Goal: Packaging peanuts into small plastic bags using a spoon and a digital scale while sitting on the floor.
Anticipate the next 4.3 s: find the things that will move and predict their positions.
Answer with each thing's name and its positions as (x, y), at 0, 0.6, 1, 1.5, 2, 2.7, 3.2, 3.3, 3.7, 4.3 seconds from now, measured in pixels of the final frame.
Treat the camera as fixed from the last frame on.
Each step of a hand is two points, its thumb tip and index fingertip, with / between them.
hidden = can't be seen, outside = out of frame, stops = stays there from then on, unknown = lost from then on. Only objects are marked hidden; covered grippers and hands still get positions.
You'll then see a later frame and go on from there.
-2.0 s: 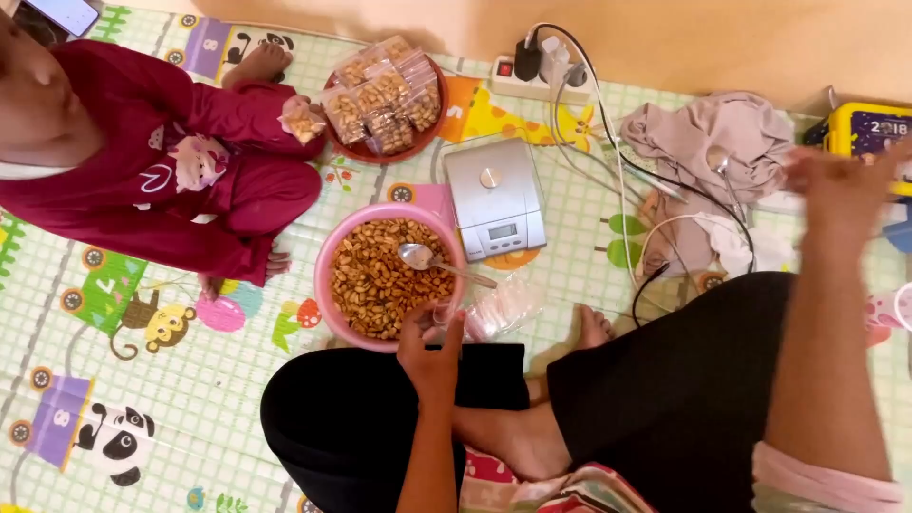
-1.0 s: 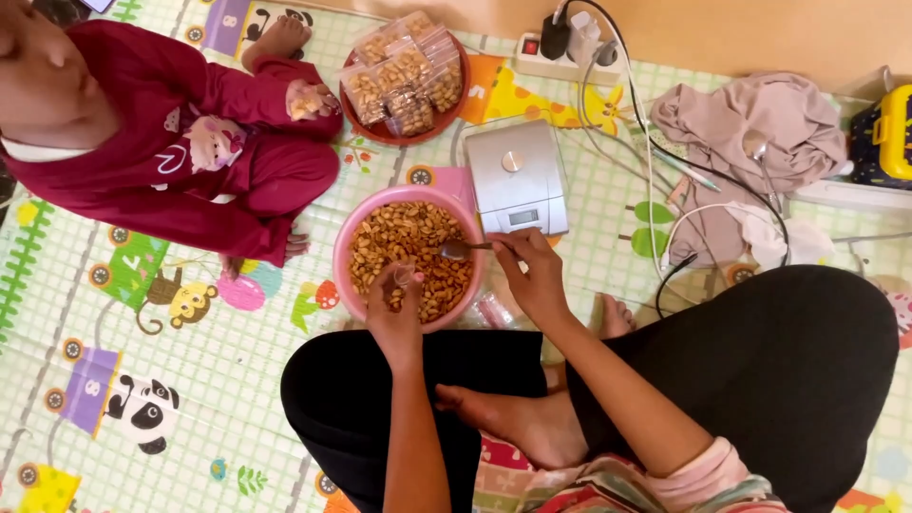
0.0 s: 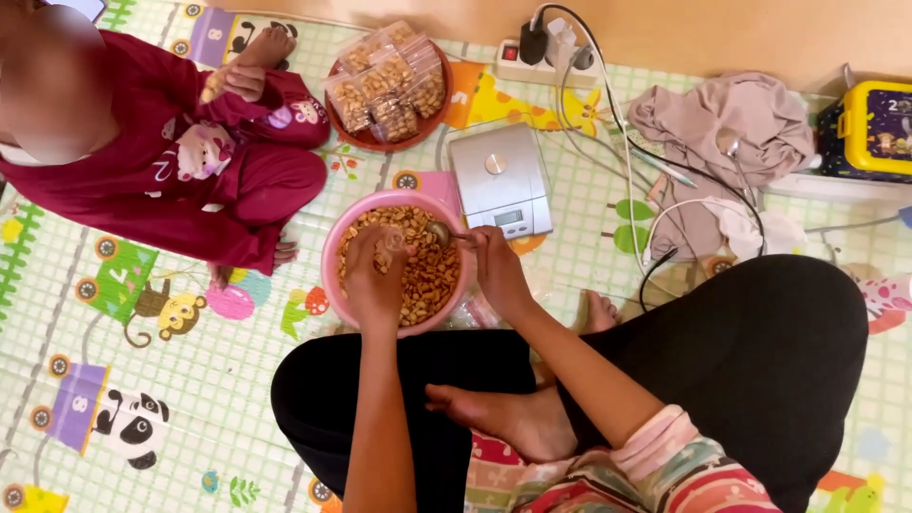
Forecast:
metal spoon: (453, 237) (461, 230) (459, 234) (435, 233) (439, 232) (453, 217) (415, 223) (415, 223) (420, 220) (439, 223)
small zip bag for peanuts: (389, 248) (407, 254) (414, 256) (413, 258) (395, 251) (398, 246) (402, 251) (401, 251) (396, 251) (357, 255)
left hand: (409, 244)/(387, 229) (419, 247)/(404, 234) (429, 256)/(414, 241) (430, 258)/(413, 241) (411, 247)/(390, 237) (414, 249)/(390, 236) (415, 250)/(392, 238) (416, 248)/(392, 237) (412, 244)/(391, 236) (378, 244)/(352, 239)
right hand: (477, 236)/(471, 233) (516, 217)/(505, 220) (508, 203)/(502, 214) (441, 206)/(438, 194) (451, 230)/(450, 227) (504, 189)/(493, 197) (424, 208)/(424, 203) (426, 209)/(423, 206) (432, 203)/(428, 198) (474, 207)/(464, 210)

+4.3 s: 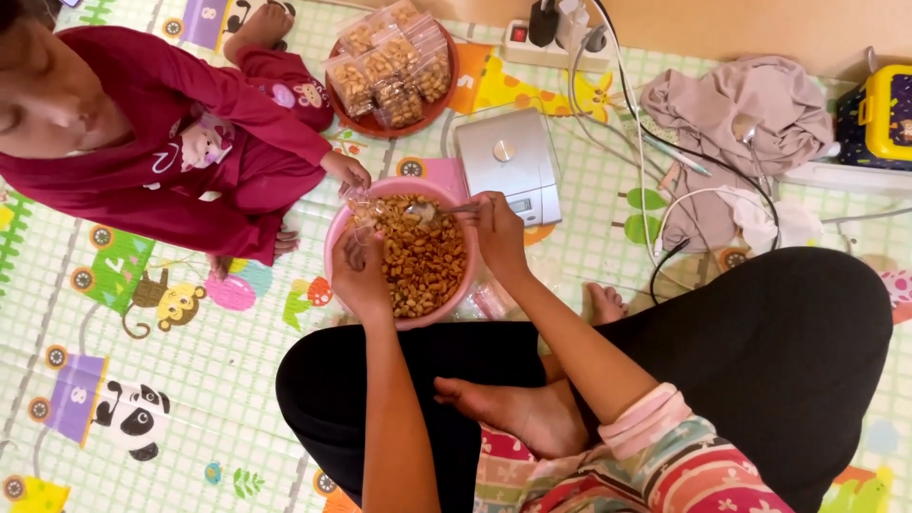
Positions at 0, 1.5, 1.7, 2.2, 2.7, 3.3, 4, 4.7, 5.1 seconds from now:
metal spoon: (445, 211) (450, 225) (459, 242) (461, 244) (462, 212) (421, 212) (463, 257) (447, 265) (447, 265)
small zip bag for peanuts: (359, 245) (370, 241) (373, 242) (375, 242) (391, 241) (399, 240) (380, 227) (320, 179) (305, 166)
left hand: (380, 233)/(354, 228) (391, 230)/(365, 222) (393, 232)/(367, 221) (396, 233)/(370, 221) (407, 233)/(382, 218) (417, 236)/(392, 221) (368, 234)/(352, 208) (318, 171)/(314, 156) (298, 155)/(292, 154)
right hand: (480, 195)/(470, 198) (462, 229)/(458, 226) (469, 230)/(466, 230) (488, 218)/(481, 225) (515, 185)/(502, 196) (431, 210)/(431, 202) (502, 249)/(496, 244) (547, 302)/(539, 287) (563, 302)/(555, 293)

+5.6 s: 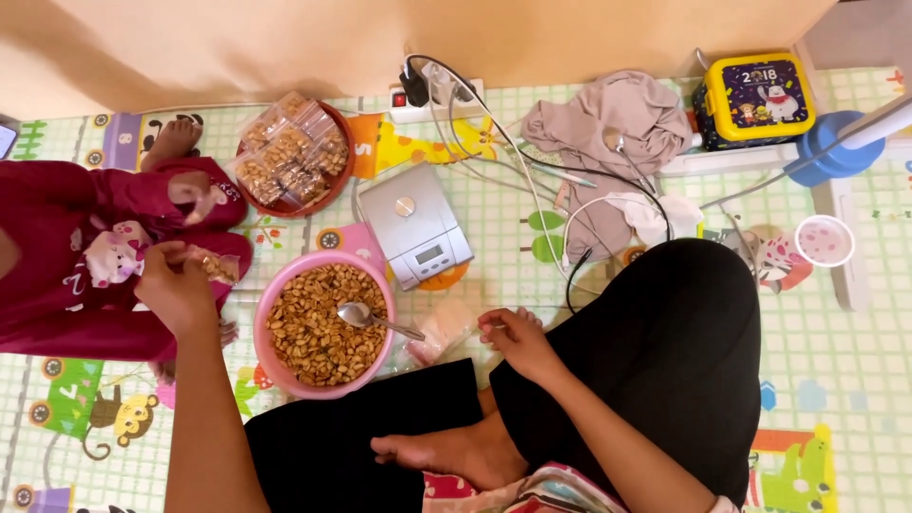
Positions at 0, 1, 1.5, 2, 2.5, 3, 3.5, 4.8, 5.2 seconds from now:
small zip bag for peanuts: (212, 264) (205, 273) (199, 266) (207, 271) (210, 272) (217, 269) (218, 271) hidden (334, 286)
left hand: (192, 263)/(182, 248) (176, 264)/(178, 254) (182, 271)/(160, 246) (178, 268)/(168, 253) (187, 263)/(180, 259) (197, 256)/(187, 255) (194, 267)/(190, 257) (302, 329)/(309, 344) (301, 333)/(295, 330)
right hand: (491, 332)/(483, 324) (490, 333)/(483, 324) (489, 334)/(484, 325) (489, 334)/(483, 328) (487, 336)/(482, 330) (493, 338)/(483, 330) (490, 337)/(483, 329) (601, 180)/(596, 169) (465, 354)/(456, 334)

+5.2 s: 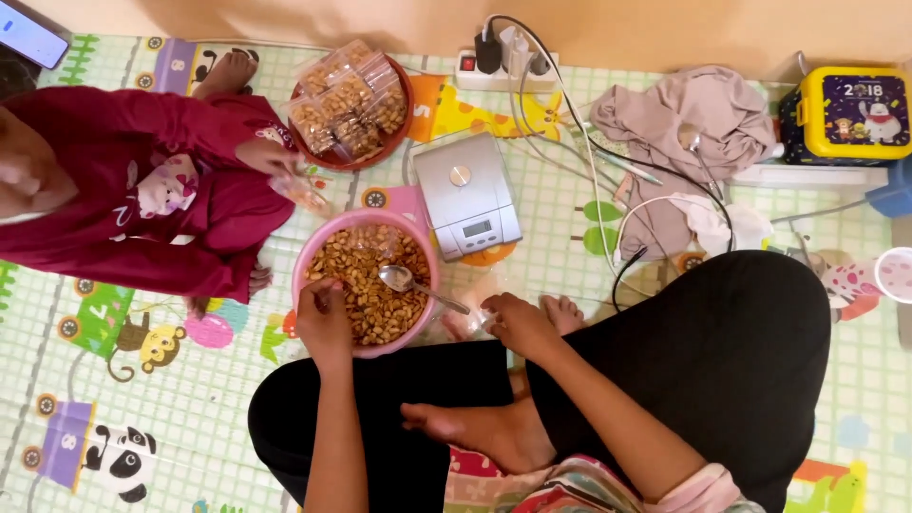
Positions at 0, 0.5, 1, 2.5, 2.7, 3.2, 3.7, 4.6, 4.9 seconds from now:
small zip bag for peanuts: (375, 242) (384, 245) (373, 248) (364, 287) (356, 289) (401, 301) (460, 316) (463, 328) (410, 318)
left hand: (338, 284)/(332, 280) (369, 254)/(383, 239) (359, 246)/(361, 227) (363, 295)/(362, 282) (359, 292)/(362, 282) (408, 308)/(408, 300) (459, 321)/(471, 309) (447, 321)/(463, 315) (398, 325)/(410, 316)
right hand: (492, 330)/(485, 309) (493, 324)/(484, 306) (492, 321)/(486, 305) (500, 314)/(489, 299) (516, 302)/(511, 290) (574, 293)/(570, 278) (768, 290)/(792, 260) (613, 333)/(617, 313) (593, 311)/(592, 295)

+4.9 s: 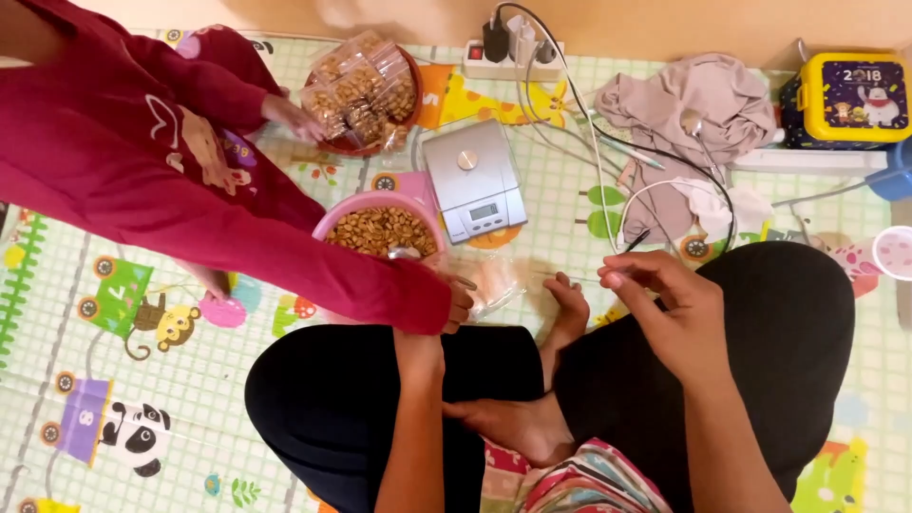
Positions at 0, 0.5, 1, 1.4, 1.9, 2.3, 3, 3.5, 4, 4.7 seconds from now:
small zip bag for peanuts: (422, 288) (343, 277) (274, 267) hidden hidden hidden hidden hidden hidden hidden
small zip bag of peanuts: (223, 140) (223, 140) (223, 140) (223, 140) (377, 114) (384, 164) (302, 292) (378, 256) (393, 243) (415, 249)
left hand: (409, 299)/(421, 291) (382, 291)/(375, 284) (328, 272)/(283, 281) (395, 167)/(384, 160) (391, 146)/(377, 158) (423, 221)/(403, 200) (440, 280)/(425, 269) (466, 273)/(452, 258) (462, 270)/(455, 258) (474, 274)/(456, 253)
right hand: (606, 278)/(605, 262) (629, 270)/(631, 253) (627, 259)/(629, 243) (628, 243)/(628, 229) (630, 234)/(627, 224) (509, 229)/(507, 208) (440, 271)/(435, 244) (473, 269)/(469, 251) (475, 263)/(469, 247) (482, 254)/(473, 242)

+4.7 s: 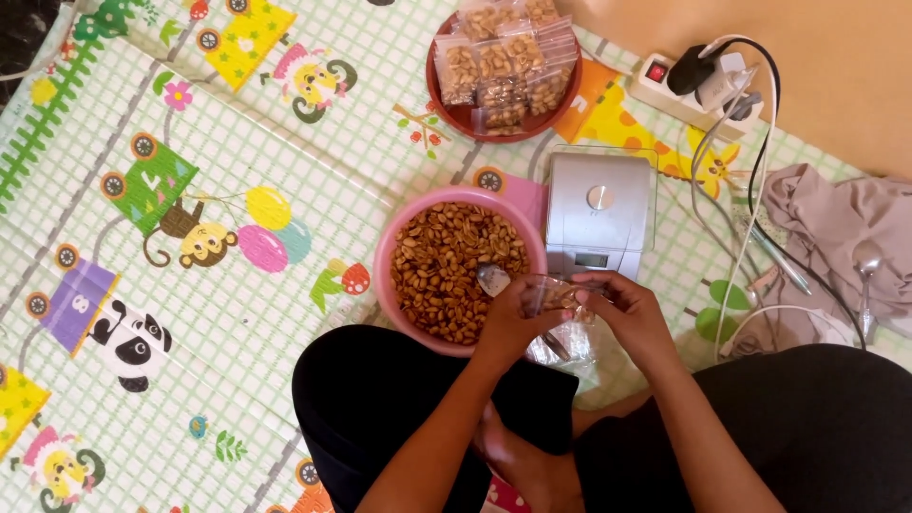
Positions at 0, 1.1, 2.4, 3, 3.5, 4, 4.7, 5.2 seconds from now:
small zip bag of peanuts: (556, 296) (563, 286) (560, 78) (545, 46) (559, 62) stops
small empty clear zip bag: hidden hidden hidden hidden hidden (558, 340) (583, 352) (572, 360)
left hand: (571, 319)/(554, 284) (563, 305)/(547, 281) (509, 260)/(516, 254) (511, 265)/(519, 255) (499, 256)/(505, 273) (480, 283)/(494, 292) (568, 360)/(561, 338) (558, 351)/(552, 340)
right hand: (582, 299)/(577, 280) (570, 304)/(575, 268) (566, 80)/(574, 70) (538, 43)/(533, 38) (597, 269)/(592, 261) (566, 361)/(560, 326) (599, 366)/(597, 347) (552, 372)/(565, 357)

